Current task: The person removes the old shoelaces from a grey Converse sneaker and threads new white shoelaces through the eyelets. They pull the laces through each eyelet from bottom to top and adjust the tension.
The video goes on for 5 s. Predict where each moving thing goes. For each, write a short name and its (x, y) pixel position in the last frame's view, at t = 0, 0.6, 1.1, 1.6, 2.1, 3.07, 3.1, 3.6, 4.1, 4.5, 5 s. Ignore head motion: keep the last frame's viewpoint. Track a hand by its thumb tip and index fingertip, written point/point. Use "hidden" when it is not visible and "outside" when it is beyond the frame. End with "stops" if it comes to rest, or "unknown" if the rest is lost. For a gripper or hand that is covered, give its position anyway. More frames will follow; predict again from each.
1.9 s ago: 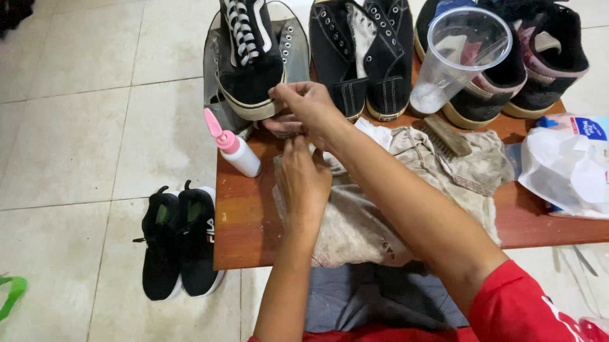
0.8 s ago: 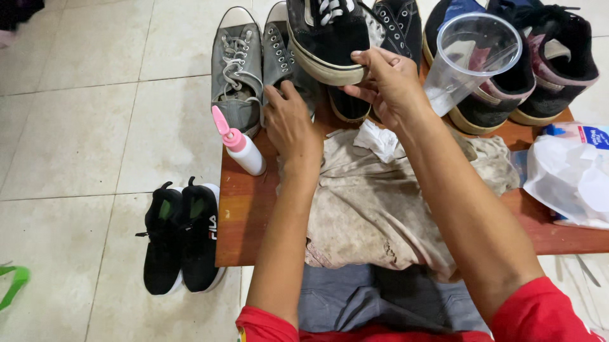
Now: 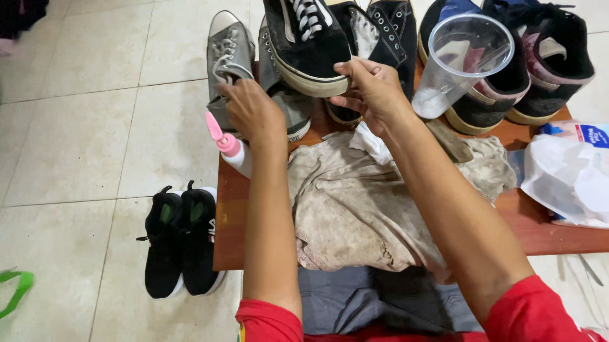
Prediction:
black Vans sneaker with white stripe: (306, 33) (282, 39) hidden hidden hidden (234, 76) stops
grey Converse sneaker with laces: (229, 66) (201, 20) outside outside outside (339, 120) (359, 126) (423, 202) (450, 174) (438, 180) (449, 175)
off-white shoelace: (226, 59) (216, 19) outside outside outside (322, 105) (336, 111) (381, 189) (406, 167) (403, 178) (409, 172)
left hand: (253, 102)/(248, 95) (202, 57)/(208, 41) (199, 34)/outside (191, 40)/outside (209, 48)/outside (288, 207)/(310, 174) (294, 218)/(316, 189) (309, 252)/(333, 242) (319, 205)/(349, 201) (307, 197)/(338, 189) (351, 156)/(368, 163)
right hand: (340, 66)/(335, 69) (303, 66)/(302, 70) (265, 84)/(272, 71) (255, 86)/(259, 91) (259, 112)/(271, 105) (383, 143)/(366, 127) (396, 150)/(376, 131) (458, 202)/(434, 199) (477, 191)/(513, 180) (417, 215)/(443, 190) (399, 227)/(418, 205)

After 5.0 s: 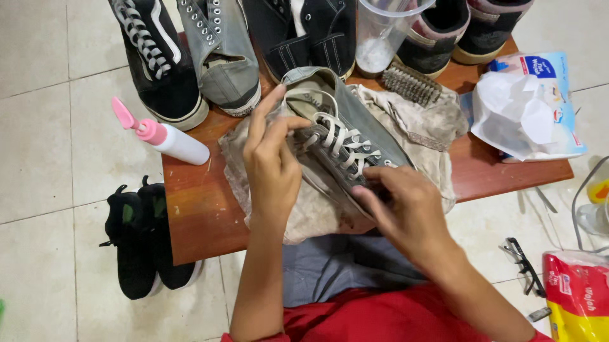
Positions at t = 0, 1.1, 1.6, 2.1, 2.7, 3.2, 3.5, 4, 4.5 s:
grey Converse sneaker with laces: (344, 144) (339, 152) (340, 156) (340, 159) (341, 162) (339, 159) (339, 165) stops
off-white shoelace: (343, 141) (336, 144) (336, 145) (336, 147) (333, 141) (327, 147) (337, 148) stops
left hand: (286, 131)/(303, 137) (323, 170)/(320, 148) (325, 154)/(327, 149) (332, 135)/(328, 134) (325, 144)/(295, 132) (289, 169)/(289, 175) (333, 145)/(321, 135) (313, 155)/(318, 153) (330, 152)/(331, 145)
right hand: (352, 197)/(368, 171) (351, 163)/(348, 131) (365, 140)/(350, 124) (357, 151)/(346, 164) (345, 131)/(347, 124) (339, 137)/(355, 114) (357, 127)/(354, 122) (382, 128)/(374, 124) (372, 131)/(363, 121)

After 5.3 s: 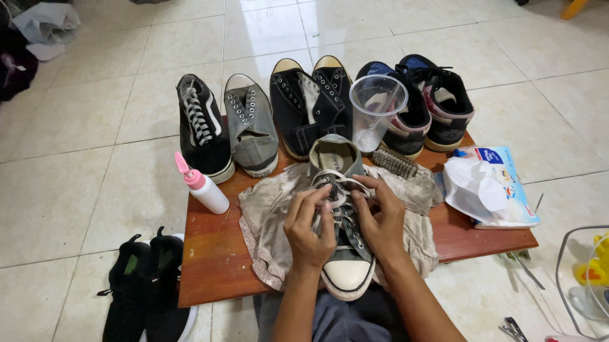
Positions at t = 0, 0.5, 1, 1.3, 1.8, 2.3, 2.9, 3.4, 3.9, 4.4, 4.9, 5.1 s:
grey Converse sneaker with laces: (343, 215) (342, 212) (341, 211) (340, 218) (341, 214) (340, 216) (332, 207) (329, 206) (332, 208) stops
off-white shoelace: (341, 195) (341, 195) (338, 196) (336, 197) (336, 200) (336, 201) (326, 195) (327, 193) (329, 196) (335, 190) (332, 190) (329, 189)
left hand: (320, 201)/(325, 184) (343, 199)/(335, 194) (327, 191)/(325, 190) (322, 192)/(322, 193) (317, 196)/(320, 199) (326, 193)/(308, 177) (303, 185)/(300, 188) (318, 185)/(323, 185) (317, 189)/(317, 185) (329, 185)/(309, 168) (334, 194)/(320, 179) (332, 193)/(318, 197)
right hand: (357, 190)/(355, 175) (356, 188)/(353, 181) (353, 191)/(352, 181) (349, 193)/(347, 184) (370, 187)/(358, 187) (376, 188)/(371, 185) (350, 189)/(354, 174) (341, 189)/(334, 189) (344, 191)/(341, 186) (389, 176)/(385, 177) (350, 183)/(363, 163) (329, 190)/(336, 178)

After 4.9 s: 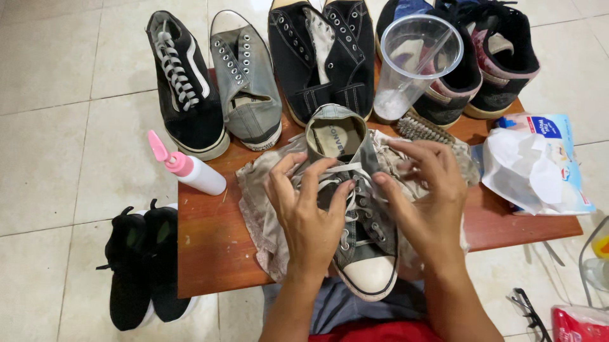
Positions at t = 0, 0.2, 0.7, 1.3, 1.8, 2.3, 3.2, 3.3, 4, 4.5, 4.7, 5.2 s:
off-white shoelace: (352, 181) (349, 178) (342, 172) (360, 191) (345, 198) (352, 186) (360, 193) (359, 193) (351, 194) (344, 204) (353, 208) (356, 197)
left hand: (354, 184)/(337, 167) (351, 182)/(335, 187) (349, 188)/(338, 165) (341, 188)/(333, 166) (324, 188)/(329, 168) (357, 188)/(333, 172) (360, 200)/(346, 180) (348, 202)/(342, 185) (334, 185)/(340, 180) (270, 194)/(271, 196) (342, 194)/(338, 177) (339, 196)/(324, 175)
right hand: (376, 172)/(394, 147) (348, 179)/(358, 165) (350, 177)/(348, 172) (441, 158)/(434, 151) (362, 183)/(363, 164) (365, 175)/(364, 168) (369, 176)/(367, 173) (368, 176)/(366, 174) (372, 179)/(368, 166) (379, 172)/(366, 164) (355, 184)/(353, 179) (399, 175)/(412, 172)

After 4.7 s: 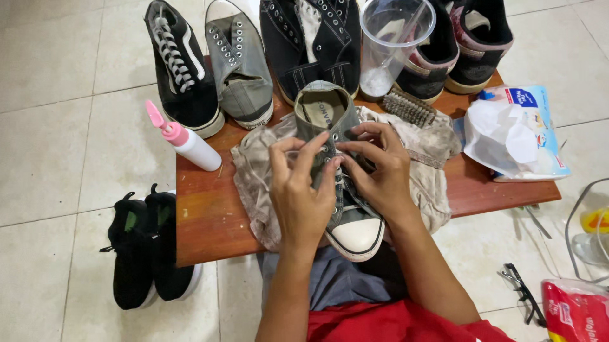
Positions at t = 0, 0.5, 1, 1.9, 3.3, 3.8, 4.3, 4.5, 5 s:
off-white shoelace: (339, 171) (342, 162) (343, 158) (348, 156) (341, 164) (340, 176) (332, 185) (329, 180) (336, 178)
left hand: (328, 157)/(323, 140) (327, 164)/(312, 143) (317, 164)/(308, 138) (321, 164)/(313, 133) (329, 161)/(329, 158) (342, 190)/(340, 189) (307, 258)/(341, 254) (310, 198)/(333, 207) (355, 179)/(308, 135)
right hand: (341, 150)/(339, 144) (380, 139)/(391, 134) (401, 133)/(385, 140) (427, 121)/(422, 117) (356, 150)/(336, 125) (357, 146)/(343, 120) (358, 142)/(348, 123) (339, 161)/(334, 139) (359, 159)/(350, 163)

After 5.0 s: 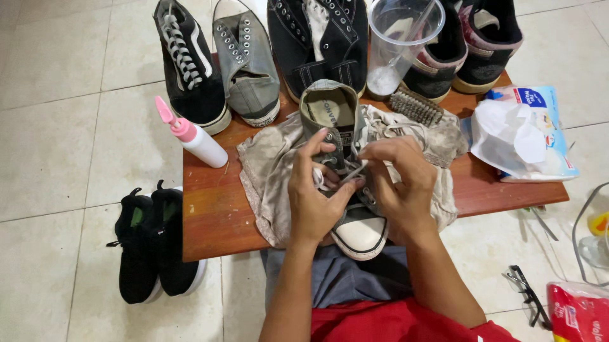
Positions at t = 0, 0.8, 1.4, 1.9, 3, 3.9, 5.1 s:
off-white shoelace: (343, 175) (328, 180) (339, 163) (348, 158) (349, 164) (349, 165) (342, 169)
left hand: (361, 176)/(315, 132) (282, 174)/(293, 174) (336, 176)/(340, 154) (339, 181)/(345, 152) (339, 181)/(348, 150) (339, 180)/(351, 149) (298, 165)/(297, 122)
right hand: (366, 156)/(356, 160) (370, 152)/(355, 138) (346, 170)/(345, 159) (363, 159)/(363, 159) (369, 163)/(368, 163) (363, 165)/(365, 166) (397, 229)/(372, 169)

